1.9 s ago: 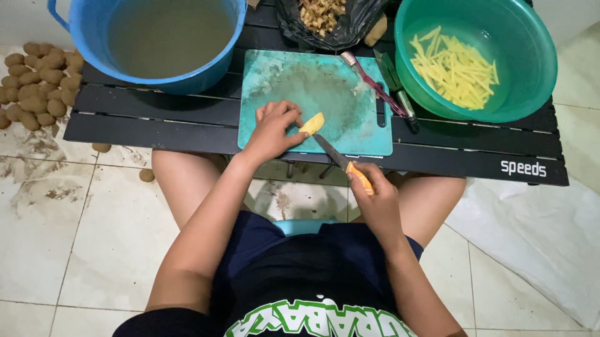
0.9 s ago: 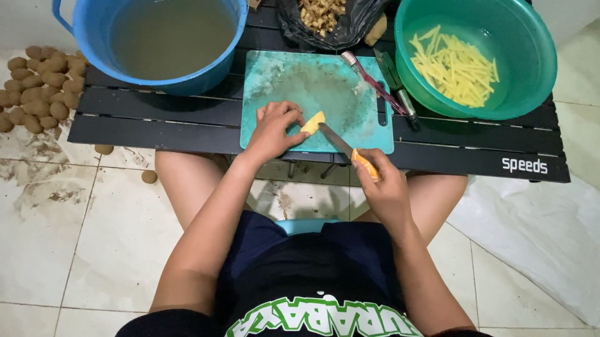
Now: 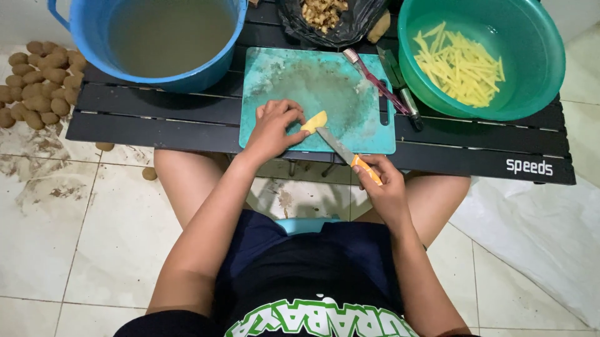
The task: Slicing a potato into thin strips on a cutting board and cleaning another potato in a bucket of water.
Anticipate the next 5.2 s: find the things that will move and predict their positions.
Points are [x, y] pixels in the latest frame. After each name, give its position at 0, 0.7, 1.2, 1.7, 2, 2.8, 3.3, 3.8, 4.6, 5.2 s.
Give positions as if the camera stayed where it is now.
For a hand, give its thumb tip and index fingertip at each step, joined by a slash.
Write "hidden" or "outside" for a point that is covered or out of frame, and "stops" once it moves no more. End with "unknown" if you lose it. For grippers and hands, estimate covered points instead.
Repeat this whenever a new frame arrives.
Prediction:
orange-handled knife: [350, 157] [339, 165] [337, 167] [332, 168] [331, 168] [331, 167] [327, 164] [348, 161] [341, 168] [356, 159]
left hand: [307, 135]/[301, 128] [308, 135]/[301, 127] [308, 135]/[301, 126] [307, 135]/[301, 127] [307, 135]/[300, 129] [309, 138]/[307, 116] stops
right hand: [356, 168]/[358, 158] [345, 175]/[347, 169] [341, 179]/[344, 173] [337, 180]/[340, 174] [335, 181]/[337, 175] [336, 177]/[338, 172] [334, 172]/[334, 168] [354, 172]/[356, 165] [347, 186]/[349, 170] [360, 177]/[363, 165]

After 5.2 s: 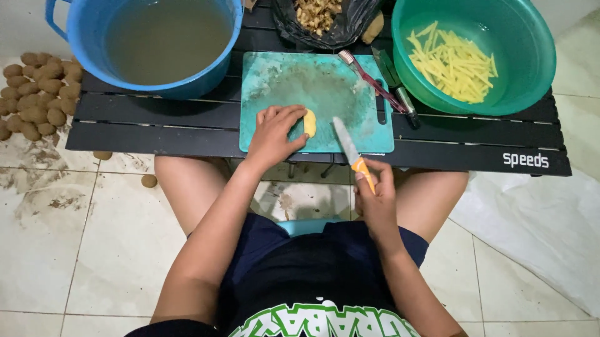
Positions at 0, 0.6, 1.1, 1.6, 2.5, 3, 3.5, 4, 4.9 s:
orange-handled knife: [355, 157] [343, 164] [345, 164] [346, 158] [343, 168] [338, 173] [332, 174] [323, 177] [325, 167]
right hand: [360, 175]/[362, 164] [350, 179]/[350, 166] [351, 180]/[351, 168] [355, 171]/[351, 159] [349, 184]/[349, 169] [344, 193]/[342, 179] [338, 195]/[336, 180] [321, 202]/[324, 183] [317, 189]/[327, 175]

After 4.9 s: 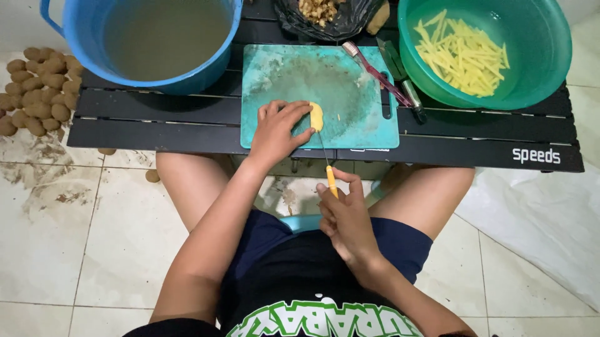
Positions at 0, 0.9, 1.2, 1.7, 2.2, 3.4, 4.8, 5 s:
orange-handled knife: [328, 166] [357, 159] [356, 157] [357, 152] [358, 150] [362, 148] [356, 143] [362, 144]
left hand: [311, 132]/[311, 111] [311, 133]/[317, 111] [310, 132]/[320, 113] [310, 132]/[320, 113] [310, 133]/[319, 113] [310, 131]/[319, 115] [300, 127]/[317, 117] [299, 127]/[317, 119]
right hand: [320, 188]/[330, 174] [365, 178]/[368, 158] [370, 175]/[365, 161] [375, 167]/[367, 153] [376, 164]/[368, 150] [380, 153]/[367, 143] [375, 150]/[363, 137] [383, 150]/[369, 137]

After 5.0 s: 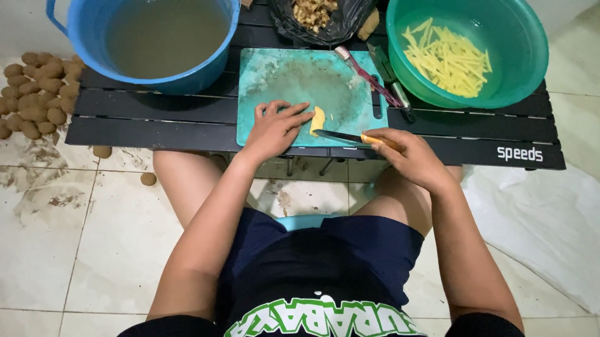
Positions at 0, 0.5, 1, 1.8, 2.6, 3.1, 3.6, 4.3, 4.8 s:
orange-handled knife: [355, 139] [351, 138] [349, 137] [349, 140] [371, 130] [367, 137] [379, 149] [396, 169] [395, 166]
peeled potato piece: [318, 120] [318, 120] [317, 119] [318, 119] [318, 120] [318, 120] [318, 120] [312, 97] [306, 103]
left hand: [295, 125]/[312, 117] [295, 124]/[311, 116] [295, 124]/[312, 115] [296, 125]/[312, 117] [295, 124]/[312, 116] [295, 124]/[313, 116] [298, 127]/[310, 115] [317, 98]/[308, 102] [291, 109]/[286, 100]
right hand: [375, 144]/[362, 132] [371, 146]/[359, 134] [368, 147]/[358, 134] [366, 145]/[355, 137] [385, 141]/[380, 125] [383, 150]/[376, 136] [386, 168]/[387, 149] [399, 184]/[397, 168] [399, 182]/[397, 166]

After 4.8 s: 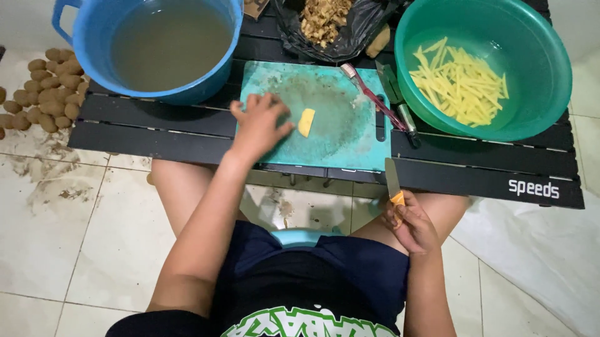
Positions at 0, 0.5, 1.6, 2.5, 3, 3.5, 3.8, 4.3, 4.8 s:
orange-handled knife: [396, 192] [369, 176] [329, 126] [350, 146] [323, 134] [325, 144] [334, 162] [343, 156] [322, 139]
left hand: [290, 126]/[285, 117] [304, 138]/[303, 118] [312, 132]/[302, 116] [309, 131]/[303, 117] [309, 131]/[303, 118] [311, 130]/[304, 117] [311, 130]/[303, 116] [310, 130]/[304, 117] [306, 130]/[302, 119]
right hand: [399, 209]/[398, 193] [377, 196]/[378, 184] [332, 129]/[325, 120] [357, 160]/[351, 146] [326, 144]/[320, 137] [328, 154]/[324, 143] [336, 174]/[335, 159] [348, 167]/[346, 156] [324, 151]/[320, 140]

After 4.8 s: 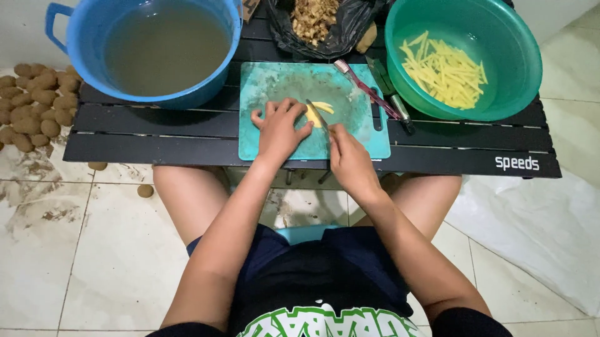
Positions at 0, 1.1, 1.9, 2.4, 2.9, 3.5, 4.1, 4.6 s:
orange-handled knife: [329, 130] [333, 148] [328, 132] [325, 133] [323, 132] [324, 132] [328, 136] [345, 161]
left hand: [309, 124]/[304, 114] [310, 123]/[307, 112] [308, 124]/[303, 117] [307, 120]/[303, 118] [305, 118]/[304, 117] [303, 121]/[305, 117] [299, 121]/[303, 120] [297, 118]/[300, 112]
right hand: [332, 141]/[326, 132] [337, 169]/[333, 149] [331, 143]/[328, 133] [328, 146]/[325, 137] [326, 145]/[323, 136] [328, 150]/[324, 136] [330, 147]/[329, 135] [354, 171]/[351, 163]

